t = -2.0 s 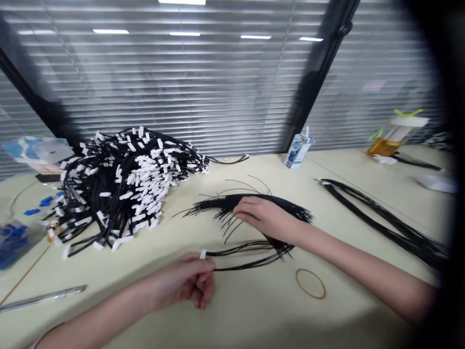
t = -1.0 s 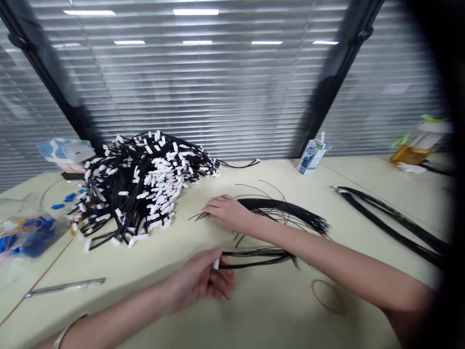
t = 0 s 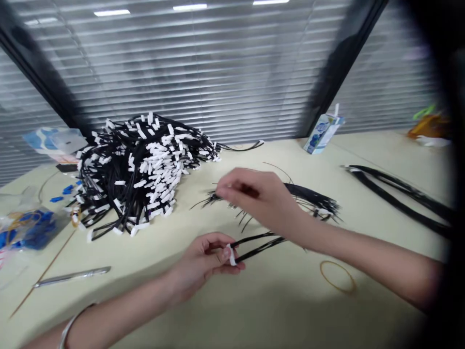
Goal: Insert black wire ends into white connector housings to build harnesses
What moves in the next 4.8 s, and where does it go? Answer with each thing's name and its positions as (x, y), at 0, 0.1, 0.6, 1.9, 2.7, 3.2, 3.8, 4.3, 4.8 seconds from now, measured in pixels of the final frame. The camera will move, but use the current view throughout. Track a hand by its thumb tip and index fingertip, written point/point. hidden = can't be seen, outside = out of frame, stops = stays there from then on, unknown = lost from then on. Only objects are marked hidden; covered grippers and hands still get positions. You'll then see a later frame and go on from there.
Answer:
black wire harness with white connectors: (240, 252) (239, 259) (238, 264) (242, 270) (243, 273) stops
single black wire: (219, 194) (211, 229) (252, 263) (249, 268) (250, 271) (248, 274) (247, 268) stops
left hand: (235, 249)/(234, 246) (236, 251)/(236, 250) (237, 259)/(239, 255) (240, 270)/(243, 261) (240, 272)/(243, 261) (241, 278)/(244, 267) (241, 276)/(245, 264) (239, 271)/(239, 262) (238, 272)/(238, 261)
right hand: (221, 192)/(220, 197) (224, 226)/(215, 230) (253, 268)/(250, 269) (258, 272)/(255, 274) (258, 273)/(255, 281) (257, 277)/(253, 282) (266, 274)/(257, 282) (262, 276)/(256, 278) (258, 272)/(257, 279)

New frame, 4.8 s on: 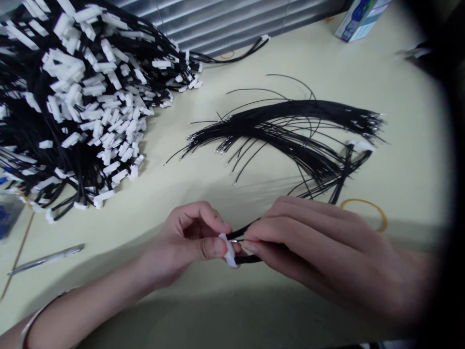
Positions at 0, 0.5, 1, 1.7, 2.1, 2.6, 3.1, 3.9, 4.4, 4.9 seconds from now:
black wire harness with white connectors: (233, 250) (234, 250) (235, 252) (232, 248) (233, 249) (233, 249) (233, 249) (239, 260) (247, 257) (241, 241)
single black wire: (241, 239) (239, 241) (239, 244) (240, 239) (239, 238) (241, 238) (239, 240) (240, 252) hidden hidden
single black wire: hidden hidden hidden hidden hidden hidden hidden hidden (243, 178) (257, 173)
left hand: (227, 245)/(224, 232) (230, 245)/(225, 232) (228, 251)/(225, 237) (226, 240)/(224, 231) (227, 244)/(226, 234) (226, 243)/(225, 233) (228, 245)/(225, 235) (236, 258)/(233, 246) (241, 256)/(237, 246) (235, 238)/(229, 225)
right hand: (256, 247)/(256, 251) (260, 249)/(247, 250) (259, 255)/(248, 253) (269, 243)/(247, 246) (265, 243)/(248, 248) (257, 245)/(251, 245) (264, 248)/(250, 252) (259, 249)/(257, 258) (250, 173)/(243, 176) (267, 175)/(257, 173)

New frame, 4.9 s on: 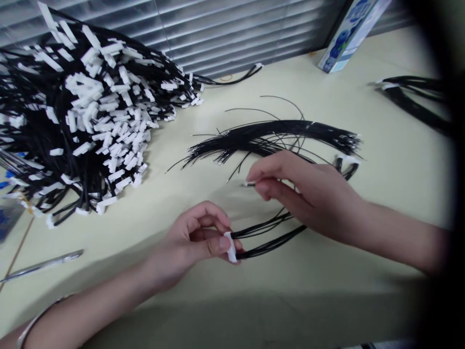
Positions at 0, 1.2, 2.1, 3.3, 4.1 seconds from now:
single black wire: (251, 183) (244, 237) (244, 239) (243, 244) (244, 244)
right hand: (260, 186)/(251, 184) (258, 250)/(260, 255) (255, 244)/(250, 246) (265, 253)/(256, 260) (253, 246)/(258, 259)

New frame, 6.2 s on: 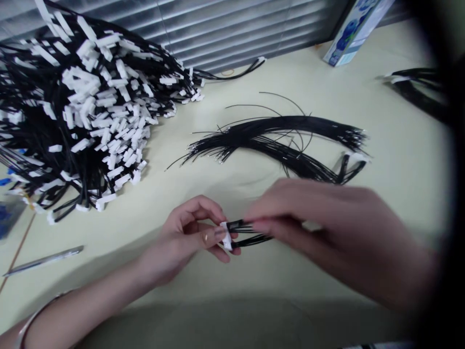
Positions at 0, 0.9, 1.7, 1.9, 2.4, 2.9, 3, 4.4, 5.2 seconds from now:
single black wire: hidden (253, 237) (246, 241) (246, 241) (237, 241) (232, 240) stops
left hand: (226, 231)/(222, 223) (215, 228)/(213, 217) (217, 232)/(214, 224) (218, 234)/(216, 225) (218, 236)/(217, 225) (216, 235)/(213, 225) (217, 234)/(213, 224) (215, 234)/(211, 224) (217, 231)/(210, 221)

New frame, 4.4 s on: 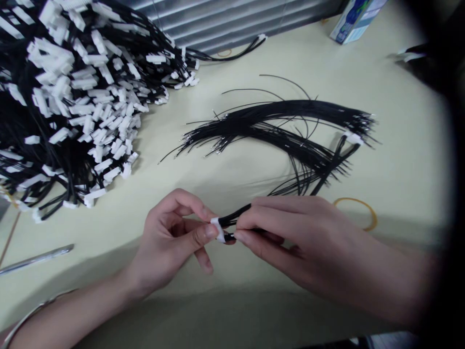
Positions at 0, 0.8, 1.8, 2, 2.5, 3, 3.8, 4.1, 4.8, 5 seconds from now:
black wire harness with white connectors: (222, 229) (223, 230) (222, 230) (222, 230) (223, 232) (222, 228) (217, 220) (219, 225) (221, 232) (221, 232)
single black wire: (233, 235) (234, 234) (236, 234) (235, 234) (232, 237) (231, 232) (234, 216) (236, 221) (236, 234) (235, 235)
left hand: (212, 230)/(207, 220) (215, 227)/(206, 217) (214, 227)/(208, 218) (213, 227)/(208, 219) (213, 232)/(209, 221) (213, 223)/(207, 217) (208, 214)/(201, 209) (210, 220)/(204, 213) (211, 227)/(205, 216) (211, 226)/(207, 217)
right hand: (242, 233)/(244, 242) (249, 237)/(239, 242) (256, 242)/(242, 244) (259, 238)/(242, 241) (250, 238)/(242, 246) (244, 232)/(237, 235) (254, 213)/(243, 219) (253, 218)/(245, 222) (252, 237)/(247, 241) (252, 240)/(243, 240)

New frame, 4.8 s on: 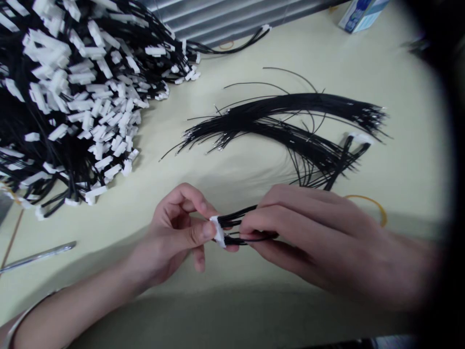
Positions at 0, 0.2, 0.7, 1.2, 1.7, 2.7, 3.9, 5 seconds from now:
black wire harness with white connectors: (222, 231) (223, 231) (223, 231) (231, 236) (231, 236) (229, 230) (237, 240) (226, 244)
single black wire: hidden hidden hidden hidden (242, 173) (245, 186) (236, 206) (239, 241)
left hand: (213, 225)/(206, 214) (213, 224)/(208, 215) (214, 226)/(210, 218) (219, 232)/(214, 222) (221, 229)/(215, 221) (220, 224)/(216, 217) (230, 237)/(224, 226) (212, 234)/(211, 215)
right hand: (255, 235)/(249, 240) (255, 239)/(246, 238) (249, 245)/(239, 241) (255, 155)/(233, 132) (258, 163)/(250, 169) (257, 185)/(247, 187) (255, 207)/(237, 207) (310, 271)/(257, 262)

